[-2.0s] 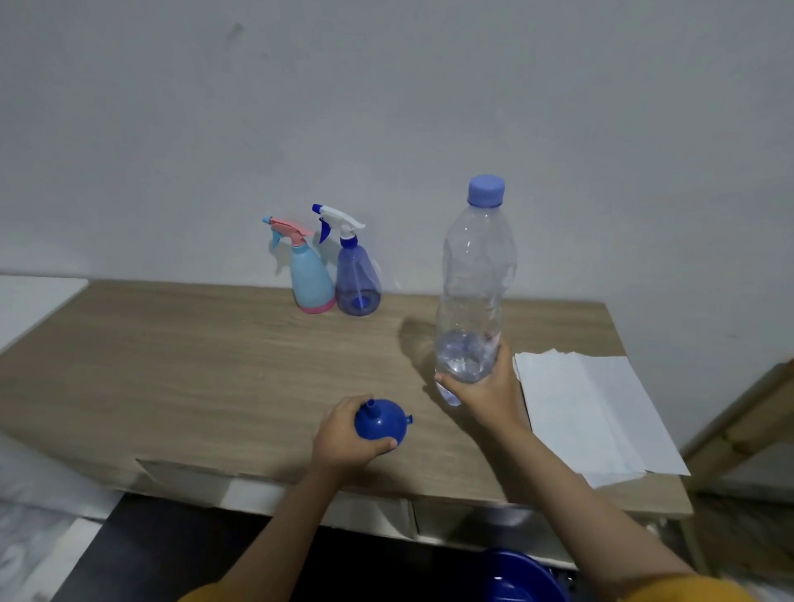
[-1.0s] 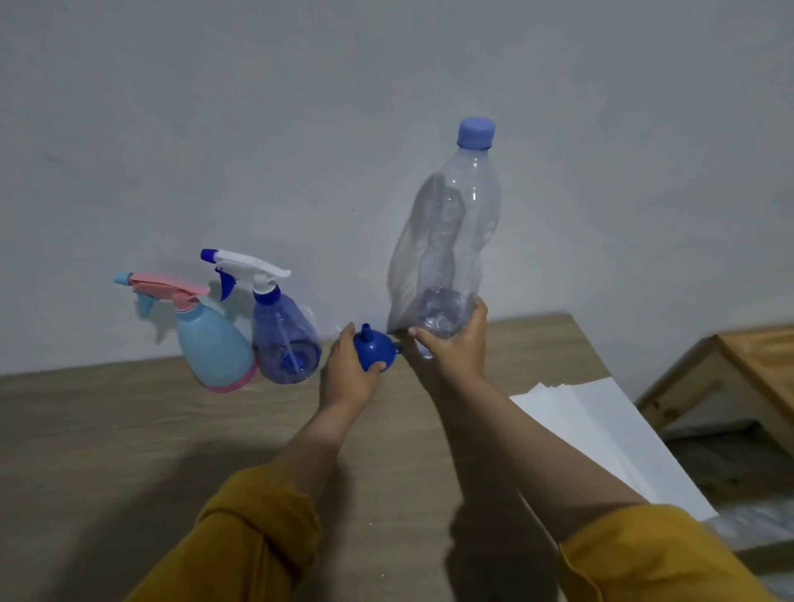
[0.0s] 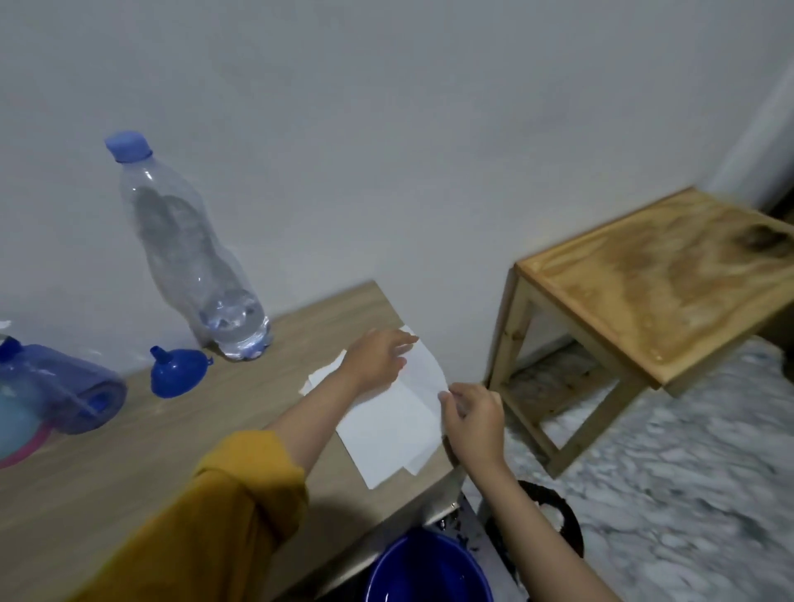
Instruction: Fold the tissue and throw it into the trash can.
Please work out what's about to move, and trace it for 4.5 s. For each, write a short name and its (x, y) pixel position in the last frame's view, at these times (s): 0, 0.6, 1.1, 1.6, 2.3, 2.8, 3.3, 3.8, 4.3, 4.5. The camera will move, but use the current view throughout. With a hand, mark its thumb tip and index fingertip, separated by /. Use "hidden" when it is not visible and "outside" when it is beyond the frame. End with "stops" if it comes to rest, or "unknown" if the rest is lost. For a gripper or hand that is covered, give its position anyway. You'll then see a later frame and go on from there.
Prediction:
white tissue sheet: (399, 413) (400, 403) (357, 401) (296, 356) (329, 317) (88, 425) outside outside outside outside
left hand: (401, 358)/(413, 338) (399, 340)/(404, 337) (309, 333)/(307, 329) (203, 305)/(202, 300) (249, 261)/(247, 258) (30, 442)/(31, 437) outside outside outside outside
right hand: (446, 396)/(448, 394) (443, 371)/(441, 366) (377, 353)/(372, 357) (287, 292)/(280, 292) (336, 254)/(332, 267) (71, 471)/(85, 486) outside outside outside outside

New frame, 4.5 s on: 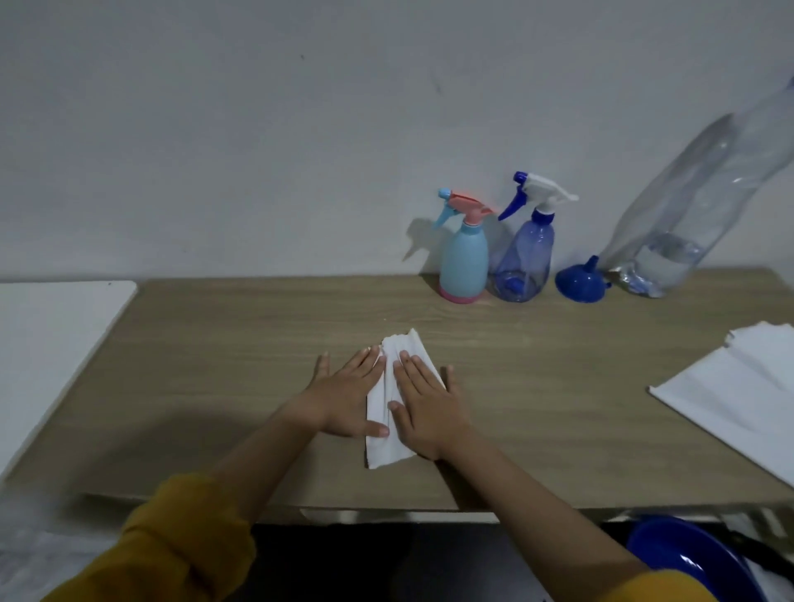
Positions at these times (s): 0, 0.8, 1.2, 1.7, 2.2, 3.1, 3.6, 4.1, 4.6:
white tissue sheet: (397, 397) (585, 426) (616, 423) (633, 398) (583, 367) (511, 449) (597, 427) (555, 391) (463, 442)
left hand: (394, 428)/(384, 351) (601, 463)/(572, 375) (636, 453)/(593, 367) (653, 423)/(604, 345) (600, 394)/(559, 325) (529, 481)/(496, 393) (608, 445)/(571, 371) (561, 397)/(537, 353) (461, 439)/(447, 398)
right hand: (394, 399)/(399, 358) (594, 433)/(582, 389) (622, 426)/(600, 379) (641, 400)/(612, 354) (584, 368)/(580, 327) (518, 459)/(516, 411) (621, 438)/(605, 387) (566, 389)/(561, 350) (480, 443)/(465, 398)

